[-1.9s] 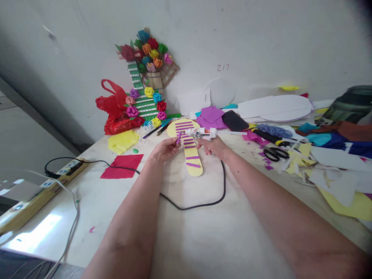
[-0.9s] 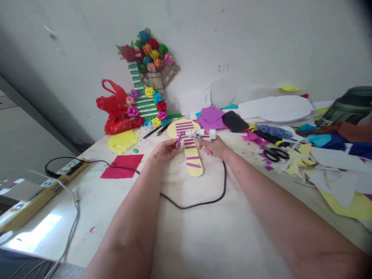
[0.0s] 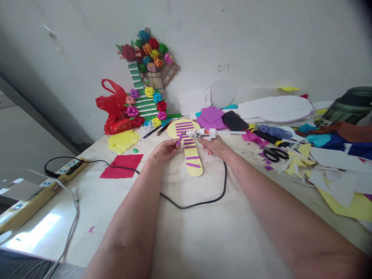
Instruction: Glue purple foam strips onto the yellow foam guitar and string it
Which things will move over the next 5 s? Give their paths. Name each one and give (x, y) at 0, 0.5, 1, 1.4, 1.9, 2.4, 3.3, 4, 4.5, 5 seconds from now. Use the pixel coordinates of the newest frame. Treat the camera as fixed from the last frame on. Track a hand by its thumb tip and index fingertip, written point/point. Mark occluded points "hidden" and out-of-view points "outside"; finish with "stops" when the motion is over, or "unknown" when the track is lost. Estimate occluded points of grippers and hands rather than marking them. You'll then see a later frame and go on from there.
purple foam strip: (179, 139) (178, 141) (179, 141) (178, 141) (178, 140) (178, 141) (181, 140) (187, 138) (191, 138) (192, 137)
left hand: (176, 142)/(178, 140) (176, 141)/(177, 140) (176, 142)/(178, 140) (176, 142)/(178, 139) (175, 142)/(177, 139) (175, 142)/(177, 139) (178, 142)/(180, 139) (185, 135)/(184, 134) (189, 136)/(189, 135) (188, 137)/(189, 135)
right hand: (197, 139)/(203, 145) (196, 142)/(200, 145) (196, 140)/(202, 146) (195, 142)/(200, 146) (194, 143)/(200, 147) (194, 144)/(201, 147) (196, 140)/(200, 143) (188, 141)/(194, 140) (192, 140)/(197, 139) (192, 140)/(198, 138)

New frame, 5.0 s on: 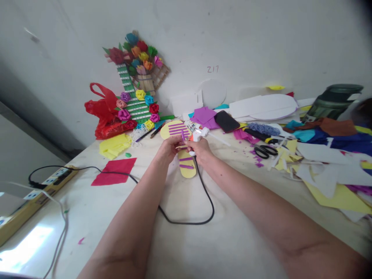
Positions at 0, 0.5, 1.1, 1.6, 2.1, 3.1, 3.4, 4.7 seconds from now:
white hot glue gun: (196, 133) (195, 134) (192, 133) (193, 134) (190, 140) stops
purple foam strip: (184, 139) (183, 140) (180, 141) (171, 140) stops
left hand: (180, 138)/(181, 137) (179, 140)/(180, 138) (177, 139)/(178, 137) (168, 139)/(169, 137) stops
right hand: (184, 141)/(190, 140) (183, 141)/(189, 141) (181, 143)/(186, 143) (188, 142)/(190, 144) (185, 150)/(190, 150) (185, 149)/(191, 149) (186, 147)/(192, 148) (187, 146)/(193, 148)

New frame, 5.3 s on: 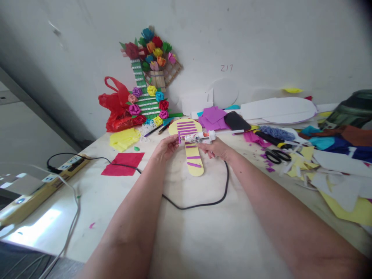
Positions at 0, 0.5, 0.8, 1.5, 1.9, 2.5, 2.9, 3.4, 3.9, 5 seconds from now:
white hot glue gun: (201, 137) (200, 138) (200, 138) (202, 136) (216, 129) (219, 129) (218, 129) (218, 129) (218, 128) (206, 134)
purple foam strip: (180, 139) (178, 138) (178, 138) (180, 140) (185, 140) (193, 147) (194, 148) (193, 149) stops
left hand: (176, 137)/(178, 135) (175, 137)/(177, 134) (175, 137)/(177, 134) (178, 139)/(180, 136) (185, 139)/(185, 138) (191, 149)/(194, 149) (191, 149)/(195, 150) (192, 151)/(197, 152) (188, 144)/(191, 143) (185, 152)/(182, 152)
right hand: (197, 146)/(202, 149) (196, 147)/(203, 150) (196, 148)/(202, 150) (197, 144)/(203, 147) (210, 131)/(210, 138) (212, 130)/(212, 137) (212, 130)/(212, 137) (212, 129)/(212, 137) (209, 132)/(211, 138) (201, 143)/(201, 145)

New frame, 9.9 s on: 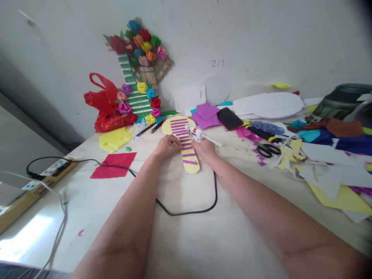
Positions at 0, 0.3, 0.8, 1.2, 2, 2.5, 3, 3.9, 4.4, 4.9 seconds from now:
white hot glue gun: (196, 133) (196, 133) (197, 133) (198, 132) (204, 130) (207, 129) (213, 134) (212, 135) stops
purple foam strip: (189, 155) (189, 155) (189, 155) (189, 155) (189, 155) (189, 155) (189, 155) (190, 155) (188, 153) (183, 140)
left hand: (183, 147)/(181, 146) (183, 147)/(181, 146) (180, 145)/(180, 145) (172, 139)/(178, 143) (182, 144)/(180, 144) (176, 132)/(174, 132) (185, 147)/(182, 148) (189, 155)/(187, 153) (188, 154)/(185, 154) (182, 144)/(177, 142)
right hand: (193, 142)/(195, 139) (193, 142)/(195, 139) (194, 141)/(196, 138) (195, 139)/(197, 138) (199, 138)/(198, 139) (200, 137)/(202, 137) (204, 141)/(206, 141) (203, 144)/(205, 144) (204, 144)/(206, 144) (204, 143)/(208, 143)

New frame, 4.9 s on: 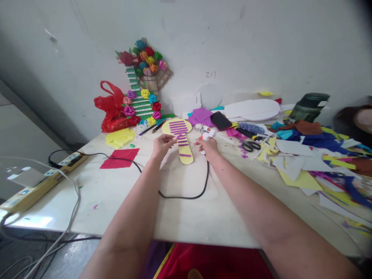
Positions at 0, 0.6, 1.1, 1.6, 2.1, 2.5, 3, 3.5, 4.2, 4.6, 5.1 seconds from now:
white hot glue gun: (205, 134) (202, 133) (202, 133) (197, 132) (201, 132) (199, 134) (195, 137) (194, 138) (198, 135) (198, 135) (195, 136)
purple foam strip: (179, 137) (185, 143) (185, 144) (186, 147) (182, 143) (175, 140) stops
left hand: (178, 139)/(175, 139) (186, 146)/(183, 146) (189, 147)/(187, 146) (186, 150)/(184, 150) (183, 146)/(180, 148) (175, 142)/(175, 143) (171, 143)/(173, 142) stops
right hand: (197, 140)/(200, 139) (191, 137)/(195, 138) (190, 140)/(195, 138) (186, 143)/(191, 139) (191, 136)/(194, 137) (191, 140)/(193, 142) (189, 144)/(191, 148) (188, 146)/(191, 150) (192, 141)/(192, 145) (192, 141)/(192, 144) (189, 145)/(192, 148)

